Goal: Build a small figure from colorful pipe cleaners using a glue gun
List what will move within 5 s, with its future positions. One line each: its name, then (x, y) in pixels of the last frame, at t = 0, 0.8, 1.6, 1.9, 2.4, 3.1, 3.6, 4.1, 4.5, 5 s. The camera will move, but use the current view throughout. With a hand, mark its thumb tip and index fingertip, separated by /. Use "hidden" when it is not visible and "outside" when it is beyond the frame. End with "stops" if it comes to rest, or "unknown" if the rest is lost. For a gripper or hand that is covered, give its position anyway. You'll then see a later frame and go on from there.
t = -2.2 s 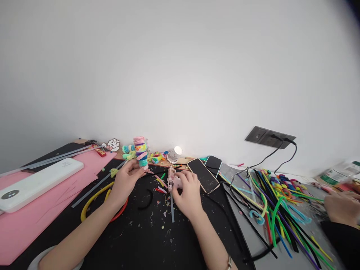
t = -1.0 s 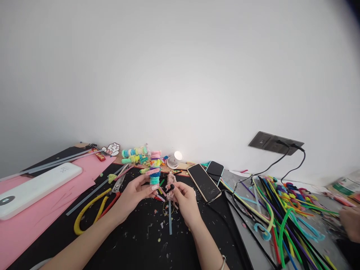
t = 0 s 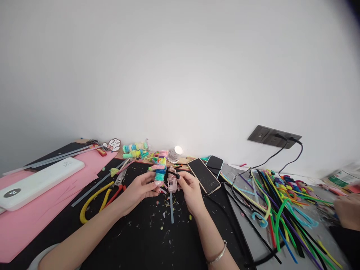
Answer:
short black pipe cleaner: (172, 174) (169, 179) (169, 180) (169, 180) (168, 181) (168, 182) (168, 182) (168, 181) (169, 183) (169, 185)
left hand: (162, 181)/(163, 178) (165, 187)/(166, 186) (163, 185)/(167, 181) (164, 187)/(168, 181) (162, 182)/(166, 174) (161, 179)/(165, 176) (161, 179)/(165, 176) (159, 179)/(161, 177) (157, 183)/(163, 180) (157, 183)/(163, 183)
right hand: (177, 175)/(173, 179) (171, 179)/(172, 181) (171, 180)/(172, 182) (170, 180)/(172, 183) (169, 180)/(170, 184) (170, 181)/(171, 184) (169, 181)/(170, 184) (170, 181)/(171, 182) (169, 182)/(169, 184) (168, 184)/(169, 186)

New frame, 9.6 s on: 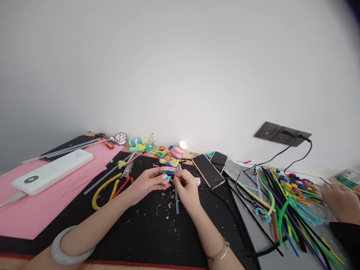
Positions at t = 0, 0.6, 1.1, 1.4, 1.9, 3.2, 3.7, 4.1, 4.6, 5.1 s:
colorful pipe cleaner figure: (172, 165) (172, 166) (172, 166) (172, 166) (170, 164) (167, 163) (166, 161) (166, 162) (158, 155) (158, 156)
pink glue gun: (179, 175) (179, 175) (179, 175) (179, 175) (179, 175) (179, 175) (179, 175) (179, 175) (179, 176) (187, 168)
short black pipe cleaner: (173, 178) (172, 178) (172, 179) (172, 178) (172, 177) (172, 172) (171, 173) (170, 174) (160, 166) (156, 168)
left hand: (167, 177)/(170, 172) (167, 176)/(169, 172) (168, 178)/(169, 173) (168, 176)/(170, 171) (165, 173)/(169, 167) (165, 172)/(168, 168) (167, 173)/(168, 169) (167, 173)/(169, 168) (160, 165)/(159, 163) (158, 165)/(156, 164)
right hand: (176, 178)/(173, 181) (176, 178)/(172, 180) (176, 178)/(173, 182) (176, 178)/(172, 180) (176, 177)/(171, 175) (175, 179)/(171, 183) (173, 180)/(168, 184) (172, 182)/(168, 186) (187, 184)/(184, 173) (185, 173)/(183, 167)

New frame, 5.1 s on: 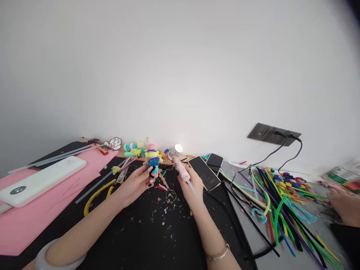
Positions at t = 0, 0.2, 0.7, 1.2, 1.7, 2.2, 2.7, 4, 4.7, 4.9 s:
colorful pipe cleaner figure: (152, 160) (151, 159) (153, 160) (153, 160) (153, 160) (153, 159) (151, 158) (160, 170) (161, 174) (160, 175)
pink glue gun: (182, 171) (183, 173) (180, 176) (180, 176) (181, 176) (180, 177) (175, 176) (180, 179) stops
short black pipe cleaner: (151, 173) (149, 171) (149, 173) (149, 172) (147, 173) (147, 173) (149, 172) (167, 180) stops
left hand: (153, 169)/(151, 169) (152, 170)/(149, 169) (154, 171)/(150, 170) (154, 170)/(150, 170) (153, 171)/(149, 170) (154, 172)/(149, 170) (153, 168)/(151, 167) (158, 180)/(161, 175) (156, 183)/(163, 179) (156, 183)/(163, 178)
right hand: (180, 176)/(179, 170) (177, 176)/(175, 172) (171, 180)/(168, 173) (172, 179)/(169, 172) (172, 179)/(169, 173) (173, 180)/(171, 180) (181, 183)/(179, 171) (171, 180)/(173, 191) (169, 180)/(167, 186) (169, 179)/(169, 187)

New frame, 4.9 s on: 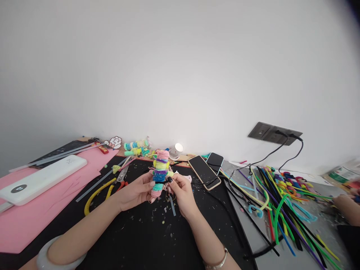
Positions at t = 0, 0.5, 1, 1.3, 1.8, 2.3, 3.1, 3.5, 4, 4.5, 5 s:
colorful pipe cleaner figure: (160, 173) (159, 175) (163, 171) (164, 170) (165, 168) (167, 169) (165, 168) (166, 169) (166, 169) (164, 170) (164, 171)
left hand: (156, 182)/(163, 177) (154, 185)/(161, 182) (159, 177)/(163, 178) (158, 176)/(160, 176) (162, 180)/(161, 175) (163, 182)/(160, 178) (163, 180)/(161, 178) (163, 179)/(159, 179) (163, 180)/(160, 176) (164, 182)/(166, 172) (165, 182)/(167, 172)
right hand: (169, 178)/(169, 186) (167, 180)/(166, 186) (170, 177)/(167, 179) (170, 176)/(168, 178) (168, 177)/(167, 180) stops

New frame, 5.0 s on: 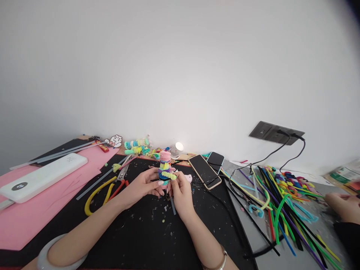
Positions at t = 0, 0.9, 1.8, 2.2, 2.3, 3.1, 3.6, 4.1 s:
colorful pipe cleaner figure: (165, 170) (164, 168) (155, 158) (153, 157) stops
pink glue gun: (182, 177) (182, 177) (171, 177) (184, 171) (183, 174) (179, 176) (180, 175) (181, 174)
short black pipe cleaner: (164, 179) (164, 177) (154, 163) (153, 162) stops
left hand: (165, 181)/(167, 171) (165, 178)/(165, 172) (155, 167)/(154, 162) (154, 167)/(153, 161) stops
right hand: (171, 175)/(170, 180) (170, 177)/(171, 184) (179, 184)/(177, 171) (179, 174)/(176, 170) (176, 176)/(174, 173) (171, 179)/(169, 175) (172, 178)/(170, 175) (173, 177)/(171, 177)

